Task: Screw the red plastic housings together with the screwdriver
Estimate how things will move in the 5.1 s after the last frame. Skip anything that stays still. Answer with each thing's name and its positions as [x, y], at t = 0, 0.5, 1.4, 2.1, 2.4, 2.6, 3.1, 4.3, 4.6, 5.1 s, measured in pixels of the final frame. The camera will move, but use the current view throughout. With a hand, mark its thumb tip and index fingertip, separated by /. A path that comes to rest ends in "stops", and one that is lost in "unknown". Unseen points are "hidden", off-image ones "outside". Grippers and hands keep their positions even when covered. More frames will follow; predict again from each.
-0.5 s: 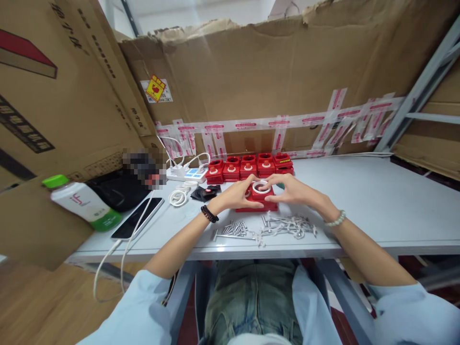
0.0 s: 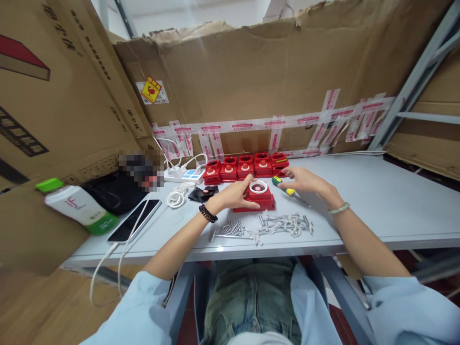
green and yellow screwdriver: [287, 189] [277, 190] [251, 192] [247, 194] [247, 194] [248, 194] [253, 188] [291, 160] [296, 162] [292, 166]
left hand: [261, 209]/[256, 186] [260, 209]/[255, 186] [258, 206]/[256, 185] [251, 201]/[254, 185] [248, 199]/[253, 184] [251, 200]/[253, 185] [258, 205]/[254, 184] stops

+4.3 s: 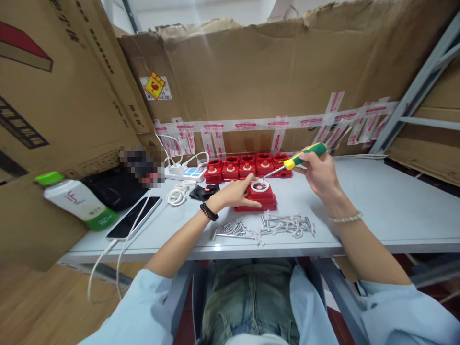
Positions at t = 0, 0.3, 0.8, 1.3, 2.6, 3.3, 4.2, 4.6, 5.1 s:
green and yellow screwdriver: [295, 161] [299, 163] [295, 167] [294, 168] [291, 166] [273, 158] stops
right hand: [298, 154]/[305, 153] [301, 157]/[308, 157] [297, 160]/[304, 160] [295, 161]/[301, 161] [290, 160]/[298, 159] [266, 150]/[268, 137] [267, 150]/[267, 136] [267, 152]/[268, 138] [269, 154]/[266, 135]

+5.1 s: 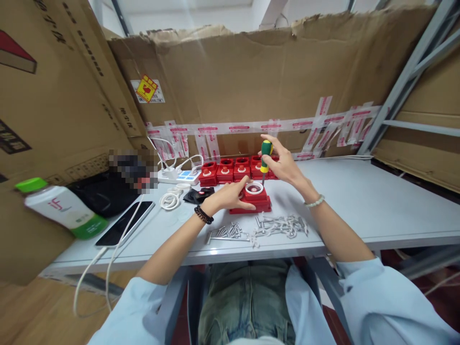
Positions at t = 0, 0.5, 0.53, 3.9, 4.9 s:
green and yellow screwdriver: [265, 162] [266, 162] [265, 162] [259, 171] [281, 167]
right hand: [261, 156]/[259, 137] [262, 156]/[260, 140] [261, 156]/[259, 141] [255, 160]/[270, 149] [273, 160]/[287, 148]

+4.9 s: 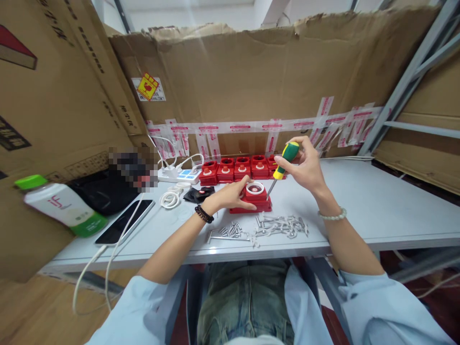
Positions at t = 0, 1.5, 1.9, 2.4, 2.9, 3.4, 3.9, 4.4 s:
green and yellow screwdriver: [282, 167] [273, 171] [271, 170] [274, 172] stops
right hand: [274, 159]/[289, 148] [266, 164]/[266, 146] [268, 164]/[266, 144] [265, 163]/[267, 145] [267, 165]/[266, 143] [267, 164]/[265, 145] [266, 164]/[267, 150] [266, 165]/[269, 147]

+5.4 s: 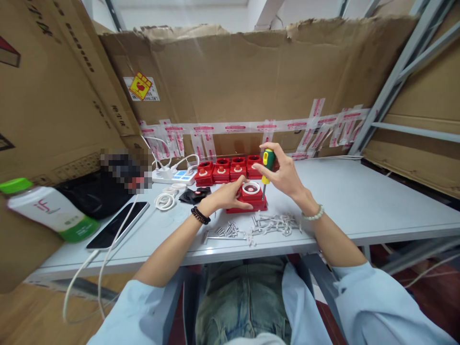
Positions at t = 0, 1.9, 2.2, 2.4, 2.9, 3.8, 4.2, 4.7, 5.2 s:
green and yellow screwdriver: [266, 171] [224, 195] [240, 179] [255, 164] [246, 166] stops
right hand: [257, 167]/[260, 150] [212, 197]/[215, 188] [235, 171]/[246, 162] [252, 153]/[265, 148] [243, 157]/[253, 153] [240, 162]/[250, 157] [238, 163]/[248, 158] [237, 163]/[247, 157] [240, 160]/[249, 155]

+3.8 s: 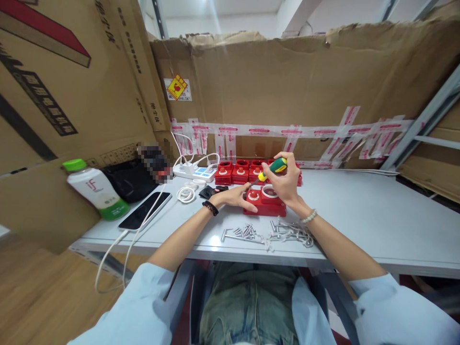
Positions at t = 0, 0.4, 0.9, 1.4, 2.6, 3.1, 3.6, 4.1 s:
green and yellow screwdriver: [267, 173] [266, 174] [265, 174] [267, 172] [250, 164] stops
right hand: [264, 164]/[275, 160] [262, 166]/[273, 162] [261, 166]/[272, 161] [264, 162]/[274, 158] [243, 160]/[245, 145] [247, 159]/[248, 142] [251, 160]/[245, 144] [247, 160]/[244, 144]

